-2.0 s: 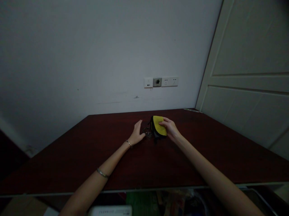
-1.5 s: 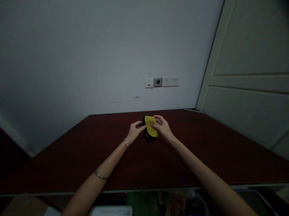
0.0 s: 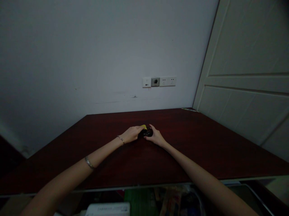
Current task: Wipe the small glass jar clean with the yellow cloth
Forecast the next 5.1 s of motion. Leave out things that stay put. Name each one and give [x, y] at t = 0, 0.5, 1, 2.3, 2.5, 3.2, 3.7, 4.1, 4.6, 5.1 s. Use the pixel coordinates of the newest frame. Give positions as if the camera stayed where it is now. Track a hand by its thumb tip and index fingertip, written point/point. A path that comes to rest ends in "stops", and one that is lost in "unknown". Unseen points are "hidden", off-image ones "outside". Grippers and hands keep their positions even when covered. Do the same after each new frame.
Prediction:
small glass jar: [149, 133] [150, 133] [149, 133] [147, 131] [146, 131] [145, 129] [143, 124] [143, 127] [141, 127] [135, 124]
yellow cloth with dark backing: [143, 129] [146, 130] [145, 123] [161, 126] [161, 126] [162, 126] [152, 121] [147, 121] [147, 122] [144, 122]
left hand: [139, 134]/[146, 129] [142, 138]/[151, 130] [140, 123]/[143, 112] [150, 137]/[145, 124] [149, 138]/[146, 127] [149, 135]/[144, 127] [145, 126]/[144, 121] [148, 132]/[145, 123] [147, 131]/[144, 123] [144, 127]/[140, 121]
right hand: [145, 138]/[149, 124] [146, 138]/[149, 124] [145, 139]/[149, 122] [162, 120]/[161, 120] [162, 120]/[161, 120] [163, 119]/[162, 120] [150, 115]/[149, 115] [146, 121]/[143, 117] [144, 121]/[141, 119] [139, 123]/[137, 122]

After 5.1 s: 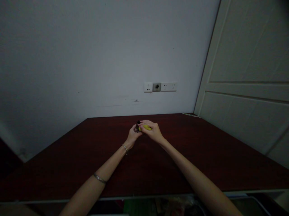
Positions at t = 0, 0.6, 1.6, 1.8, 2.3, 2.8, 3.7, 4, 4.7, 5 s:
small glass jar: [137, 128] [145, 132] [145, 129] [143, 130] [144, 129] [144, 128] [143, 128] [142, 129] [144, 129] [142, 131]
yellow cloth with dark backing: [146, 127] [151, 126] [153, 127] [151, 127] [152, 126] [152, 126] [153, 126] [150, 127] [153, 129] [150, 129]
left hand: [145, 132]/[142, 125] [150, 137]/[147, 127] [149, 137]/[145, 125] [149, 137]/[145, 125] [149, 137]/[145, 125] [148, 135]/[146, 125] [147, 134]/[146, 125] [146, 131]/[145, 128] [147, 134]/[146, 129] [147, 134]/[145, 129]
right hand: [141, 127]/[139, 127] [147, 125]/[145, 123] [150, 121]/[147, 120] [147, 126]/[145, 123] [149, 122]/[146, 121] [149, 122]/[147, 119] [149, 121]/[148, 118] [147, 126]/[144, 122] [148, 122]/[146, 121] [145, 127]/[143, 125]

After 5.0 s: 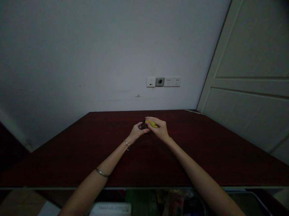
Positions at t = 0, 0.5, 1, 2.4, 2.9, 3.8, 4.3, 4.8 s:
left hand: [149, 130]/[147, 124] [149, 127]/[147, 124] [149, 129]/[147, 125] [144, 124]/[147, 124] [147, 128]/[146, 122] [150, 131]/[148, 123] [143, 122]/[147, 124] [146, 126]/[146, 120]
right hand: [148, 123]/[146, 120] [147, 123]/[145, 122] [148, 123]/[146, 121] [150, 120]/[148, 117] [150, 121]/[148, 119] [151, 118]/[149, 116] [144, 133]/[148, 113] [146, 127]/[151, 112]

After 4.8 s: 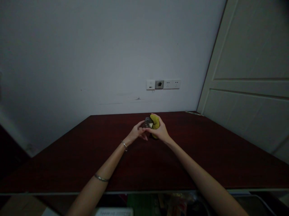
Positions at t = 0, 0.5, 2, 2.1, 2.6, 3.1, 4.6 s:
left hand: [146, 129]/[147, 122] [151, 137]/[148, 124] [154, 137]/[148, 123] [154, 137]/[148, 123] [153, 138]/[148, 123] [154, 136]/[149, 123] [153, 134]/[149, 125]
right hand: [146, 129]/[151, 115] [145, 130]/[147, 118] [151, 123]/[147, 121] stops

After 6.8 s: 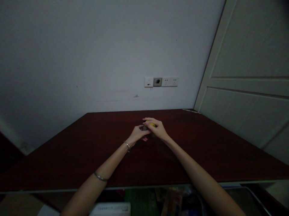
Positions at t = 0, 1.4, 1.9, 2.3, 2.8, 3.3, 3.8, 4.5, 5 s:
left hand: [152, 131]/[149, 128] [150, 135]/[148, 124] [150, 137]/[147, 123] [151, 139]/[148, 123] [152, 138]/[148, 122] [152, 139]/[148, 122] [153, 138]/[149, 123] [152, 133]/[148, 124] [153, 134]/[149, 126]
right hand: [147, 124]/[144, 124] [146, 126]/[146, 114] [144, 130]/[141, 123] [146, 127]/[143, 123] [149, 122]/[145, 120] [150, 120]/[146, 120] [152, 118]/[148, 117] stops

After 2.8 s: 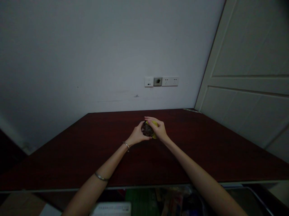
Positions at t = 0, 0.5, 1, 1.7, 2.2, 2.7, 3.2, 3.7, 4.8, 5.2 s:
left hand: [152, 138]/[148, 122] [152, 138]/[148, 122] [153, 138]/[149, 123] [152, 133]/[148, 124] [153, 134]/[149, 126] [152, 137]/[148, 126] [152, 137]/[148, 126] [152, 133]/[150, 129] [151, 130]/[149, 131] [149, 128]/[147, 131]

